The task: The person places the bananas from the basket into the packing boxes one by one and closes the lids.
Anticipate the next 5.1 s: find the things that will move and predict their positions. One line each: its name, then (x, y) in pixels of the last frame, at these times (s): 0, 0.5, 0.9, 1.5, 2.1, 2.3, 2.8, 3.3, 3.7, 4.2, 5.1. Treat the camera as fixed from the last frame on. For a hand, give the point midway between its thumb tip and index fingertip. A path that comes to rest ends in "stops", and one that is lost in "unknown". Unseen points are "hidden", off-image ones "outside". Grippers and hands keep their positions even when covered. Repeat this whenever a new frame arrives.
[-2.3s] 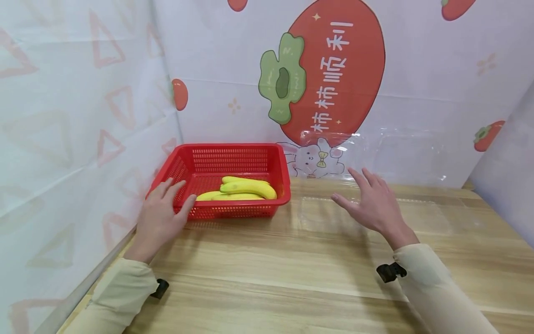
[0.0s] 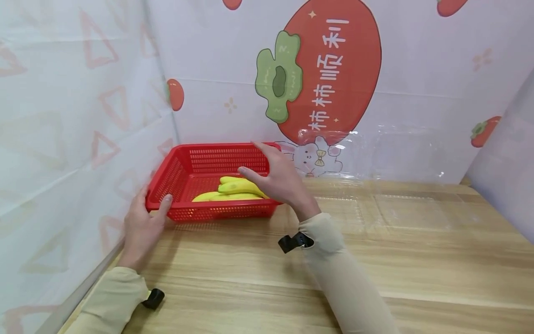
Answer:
yellow banana: (241, 186) (241, 186) (241, 186) (241, 186) (243, 188) (242, 188) (242, 188) (242, 191) (244, 188) (251, 173) (256, 163)
right hand: (243, 156) (239, 155) (243, 155) (234, 169) (237, 187) (239, 188) (241, 190) (242, 192) (241, 188) (246, 173) (252, 164)

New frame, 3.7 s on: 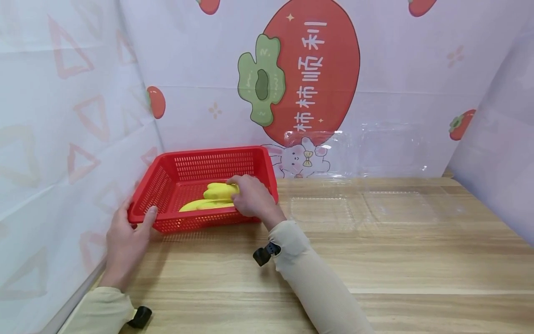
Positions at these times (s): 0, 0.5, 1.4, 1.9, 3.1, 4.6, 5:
yellow banana: (224, 193) (231, 178) (234, 167) (234, 168) (252, 159) (306, 160) (320, 154)
right hand: (227, 194) (232, 178) (237, 168) (238, 169) (258, 160) (310, 160) (324, 156)

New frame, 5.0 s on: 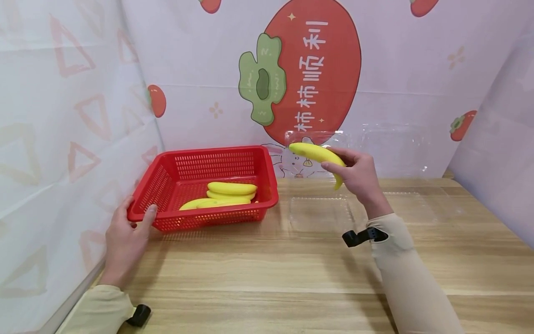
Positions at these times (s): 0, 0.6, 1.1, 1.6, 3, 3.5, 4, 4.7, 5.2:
yellow banana: (320, 154) (318, 170) (320, 183) (320, 190) (321, 206) stops
right hand: (324, 156) (320, 170) (320, 183) (319, 190) (318, 188) (319, 182) (318, 180) (314, 176) (310, 175)

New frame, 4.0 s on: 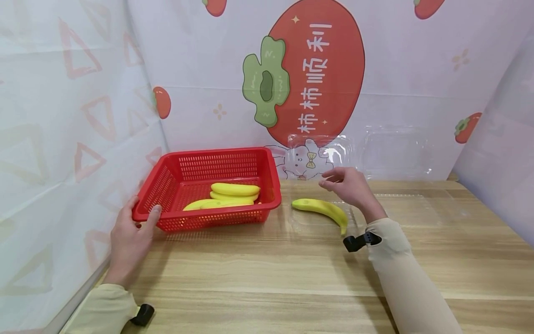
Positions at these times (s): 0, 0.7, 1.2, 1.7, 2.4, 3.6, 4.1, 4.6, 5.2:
right hand: (322, 181) (317, 177) (314, 176) (306, 174) (298, 173) (281, 177) (267, 182) (250, 187) (236, 197)

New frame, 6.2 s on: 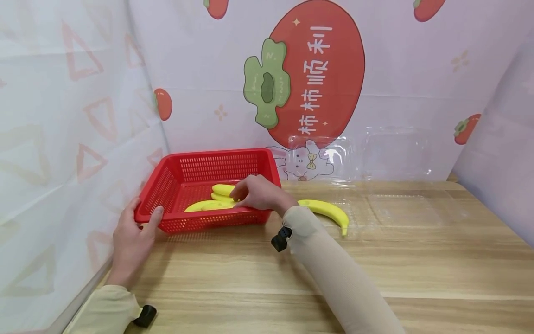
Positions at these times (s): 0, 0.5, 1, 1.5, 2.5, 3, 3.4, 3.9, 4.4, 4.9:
yellow banana: (228, 205) (225, 205) (225, 205) (224, 204) (226, 201) (228, 194) (230, 181) (238, 181) (243, 181) (245, 182)
right hand: (230, 203) (229, 205) (227, 206) (225, 205) (221, 203) (224, 192) (230, 179) (243, 177) (248, 177) (249, 177)

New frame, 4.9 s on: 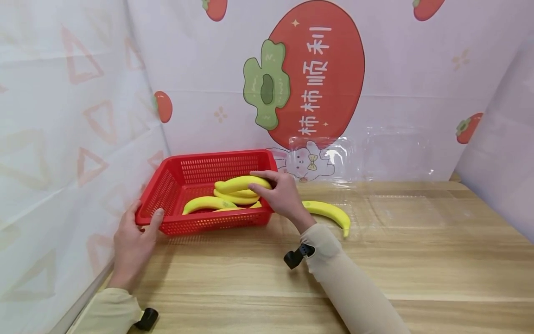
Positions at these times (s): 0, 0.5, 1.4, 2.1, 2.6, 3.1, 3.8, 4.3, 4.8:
yellow banana: (244, 183) (245, 183) (247, 182) (265, 176) (285, 176) (307, 174) (324, 172) (327, 171) (332, 170)
right hand: (249, 179) (249, 179) (254, 178) (271, 174) (292, 174) (316, 172) (334, 171) (338, 170) (343, 168)

